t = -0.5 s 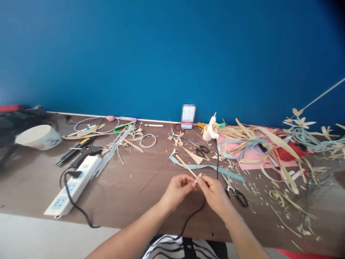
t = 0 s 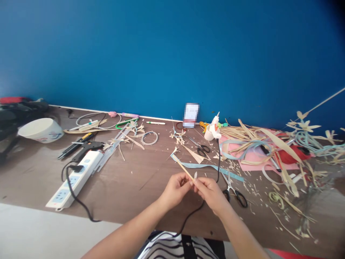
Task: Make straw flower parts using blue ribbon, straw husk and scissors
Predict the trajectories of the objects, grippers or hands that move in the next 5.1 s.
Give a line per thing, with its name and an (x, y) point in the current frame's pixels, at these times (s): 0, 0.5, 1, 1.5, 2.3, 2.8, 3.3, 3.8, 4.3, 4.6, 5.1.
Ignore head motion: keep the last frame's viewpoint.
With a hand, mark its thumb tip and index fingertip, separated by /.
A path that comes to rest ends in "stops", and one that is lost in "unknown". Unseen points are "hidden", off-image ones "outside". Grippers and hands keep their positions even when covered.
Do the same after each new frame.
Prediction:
long narrow straw strip: (185, 169) (187, 176) (228, 155) (181, 177) (191, 172) (185, 173) (181, 178) (232, 148) (240, 158) (225, 146) (225, 149)
small pale straw petal: (195, 176) (194, 190) (190, 185) (193, 185) (195, 180) (197, 181) (194, 184) (192, 181) (191, 183) (190, 185) (196, 180)
left hand: (196, 181)/(195, 186) (196, 191)/(194, 196) (189, 188)/(187, 193) (193, 190)/(192, 195) (193, 184)/(193, 186) (193, 189)/(193, 188) (193, 189)/(193, 191) (190, 184)/(189, 188) (199, 190)/(196, 182) (195, 191)/(195, 181) (198, 183)/(196, 183)
right hand: (193, 179)/(197, 192) (196, 187)/(201, 202) (223, 172)/(224, 185) (192, 186)/(194, 202) (201, 185)/(207, 195) (195, 184)/(195, 196) (193, 187)/(195, 201) (226, 170)/(221, 176) (226, 170)/(224, 174) (224, 153)/(224, 151) (222, 155)/(222, 152)

